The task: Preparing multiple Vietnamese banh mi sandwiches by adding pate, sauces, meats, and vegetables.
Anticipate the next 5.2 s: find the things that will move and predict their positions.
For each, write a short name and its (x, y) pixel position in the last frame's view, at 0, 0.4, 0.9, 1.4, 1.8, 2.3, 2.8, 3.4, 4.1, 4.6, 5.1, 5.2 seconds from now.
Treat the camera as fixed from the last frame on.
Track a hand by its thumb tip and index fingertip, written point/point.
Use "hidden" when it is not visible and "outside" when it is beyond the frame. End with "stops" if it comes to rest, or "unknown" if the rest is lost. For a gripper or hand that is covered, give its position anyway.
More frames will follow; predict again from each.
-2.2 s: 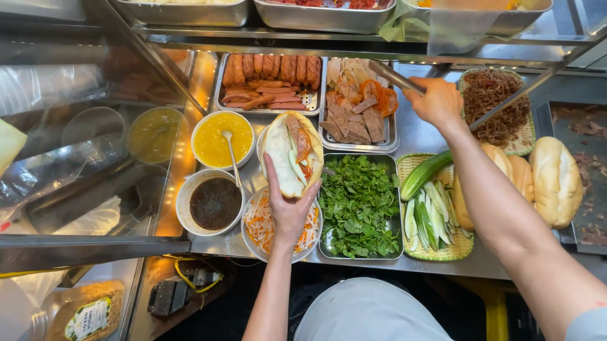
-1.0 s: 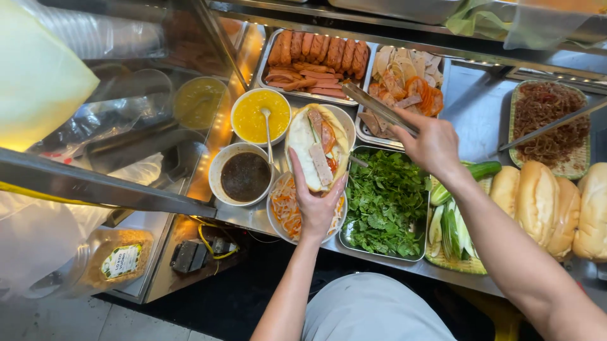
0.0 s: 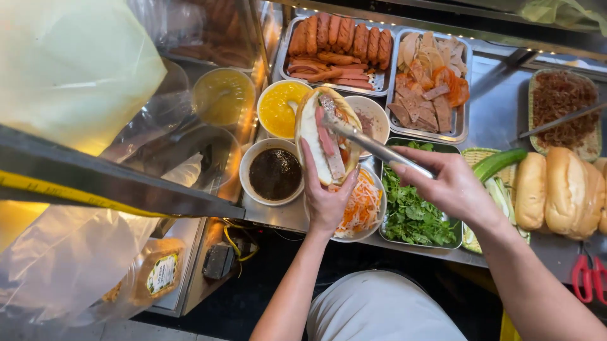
filled banh mi sandwich: (327, 137) (408, 167) (414, 213) (349, 282) (328, 244) (349, 220) (347, 218) (355, 228) (332, 242) (339, 236) (317, 251) (303, 265)
metal tongs: (377, 149) (431, 108) (434, 154) (402, 233) (429, 238) (403, 269) (427, 282) (432, 275) (389, 280) (410, 287) (438, 215) (435, 218)
pale pork roll slice: (335, 163) (407, 197) (426, 246) (369, 308) (344, 267) (365, 247) hidden hidden hidden hidden hidden hidden
pink sausage strip: (324, 134) (407, 159) (414, 213) (345, 283) (323, 242) (352, 230) hidden hidden hidden hidden hidden hidden
bunch of pickled carrot and daikon: hidden hidden hidden hidden (355, 201) (346, 205) (347, 220) (352, 209) (333, 232) (332, 217) (314, 233) (302, 244)
left hand: (356, 175)/(300, 140) (424, 214)/(377, 159) (406, 217)/(401, 193) (338, 301)/(334, 268) (307, 254)/(315, 227) (323, 231)/(338, 205) (321, 234)/(332, 202) (331, 245)/(341, 212) (310, 260)/(318, 228) (316, 253)/(327, 222) (310, 287)/(306, 241) (303, 307)/(295, 256)
right hand: (398, 168)/(392, 153) (430, 158)/(411, 151) (439, 191)/(418, 180) (411, 244)/(405, 221) (442, 254)/(443, 226) (419, 282)/(421, 251) (443, 303)/(443, 270) (448, 290)/(453, 261) (411, 290)/(410, 263) (433, 303)/(428, 270) (442, 231)/(456, 218) (427, 232)/(437, 216)

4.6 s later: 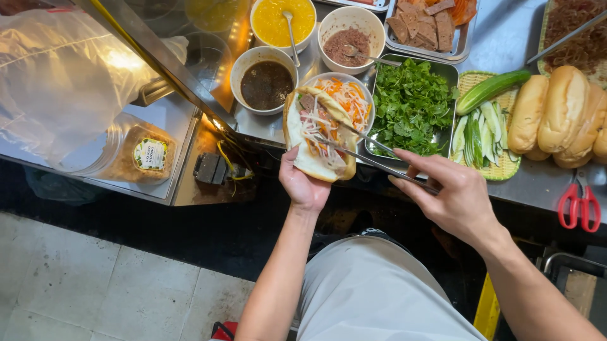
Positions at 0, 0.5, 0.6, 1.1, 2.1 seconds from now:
filled banh mi sandwich: (320, 134) (296, 142) (282, 154) (238, 180) (244, 217)
metal tongs: (375, 156) (423, 123) (417, 120) (421, 132) hidden
bunch of pickled carrot and daikon: (320, 131) (300, 141) (287, 152) (248, 176) (252, 212)
left hand: (295, 148)/(310, 123) (285, 170)/(287, 136) (277, 188)/(276, 149) (234, 220)/(234, 181) (246, 256)/(238, 213)
right hand: (399, 183)/(398, 151) (427, 145)/(442, 131) (411, 142)/(421, 124) (291, 138)/(291, 115) (398, 61)/(403, 57)

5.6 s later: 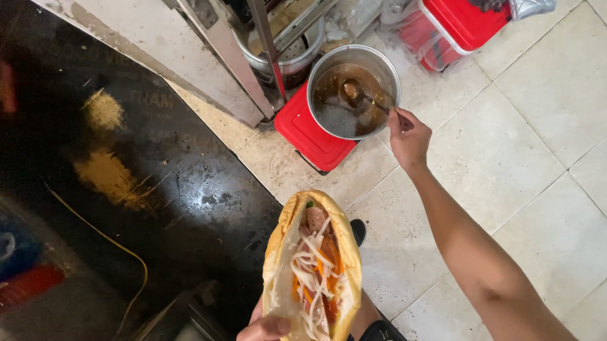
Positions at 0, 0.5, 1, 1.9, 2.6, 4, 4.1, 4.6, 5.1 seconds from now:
filled banh mi sandwich: (312, 270) (311, 271) (311, 272) (305, 271) (306, 273) (306, 272) (305, 272) (295, 272) (287, 276)
metal ladle with brown handle: (377, 104) (376, 115) (383, 112) (384, 112) (378, 114) (398, 115) (404, 113) (382, 125) (381, 122)
bunch of pickled carrot and daikon: (314, 273) (313, 274) (312, 274) (306, 276) (309, 277) (307, 275) (306, 275) (297, 275) (288, 279)
right hand: (391, 114)/(392, 110) (383, 125)/(385, 118) (390, 129)/(391, 120) (400, 137)/(401, 126) (392, 123)/(393, 118) (417, 150)/(420, 139) (423, 150)/(426, 139) (394, 154)/(396, 143) (395, 151)/(398, 140)

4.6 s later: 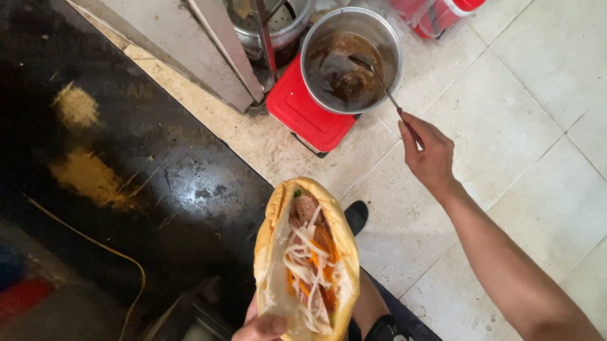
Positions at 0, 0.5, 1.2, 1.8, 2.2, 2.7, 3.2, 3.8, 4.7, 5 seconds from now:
filled banh mi sandwich: (306, 260) (299, 265) (227, 306) hidden hidden hidden hidden hidden hidden hidden
metal ladle with brown handle: (389, 95) (389, 90) (404, 127) hidden hidden hidden hidden hidden hidden hidden
bunch of pickled carrot and daikon: (309, 263) (301, 268) (233, 307) hidden hidden hidden hidden hidden hidden hidden
left hand: (276, 329)/(293, 260) (269, 332)/(285, 264) outside/(217, 292) unknown
right hand: (403, 126)/(405, 114) (405, 122)/(408, 109) (479, 150)/(457, 144) unknown

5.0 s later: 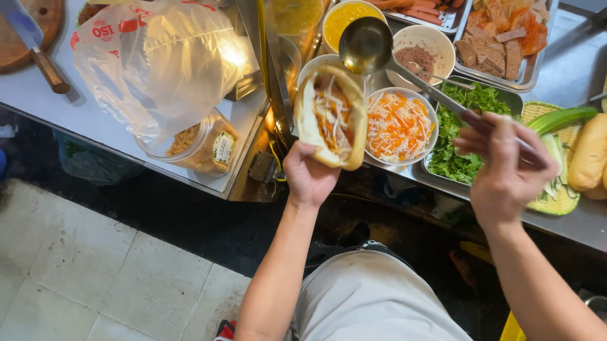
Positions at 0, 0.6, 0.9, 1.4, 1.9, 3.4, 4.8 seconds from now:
filled banh mi sandwich: (331, 117) (310, 153) (325, 115) (341, 111) (316, 167) outside outside
metal ladle with brown handle: (438, 96) (376, 92) (417, 83) (433, 89) (370, 105) hidden hidden
bunch of pickled carrot and daikon: (333, 116) (312, 153) (327, 113) (346, 108) (317, 166) hidden hidden
left hand: (312, 148)/(324, 112) (289, 166)/(304, 142) (305, 128)/(318, 104) (317, 129)/(334, 101) (282, 165)/(312, 144) outside outside
right hand: (501, 128)/(484, 123) (402, 105)/(398, 101) (474, 100)/(458, 94) (496, 121)/(480, 113) (389, 132)/(390, 119) outside outside

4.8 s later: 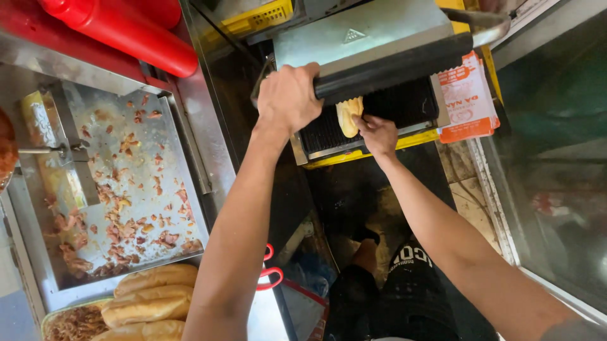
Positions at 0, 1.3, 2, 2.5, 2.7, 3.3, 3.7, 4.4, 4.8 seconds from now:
red-handled scissors: (267, 268) (267, 268) (267, 268) (267, 268) (267, 268) (267, 268) (267, 268) (316, 300) outside
sandwich press lid: (365, 49) (346, 108) stops
left hand: (316, 98)/(314, 81) outside outside unknown
right hand: (354, 117)/(359, 114) (238, 235)/(231, 232) outside unknown

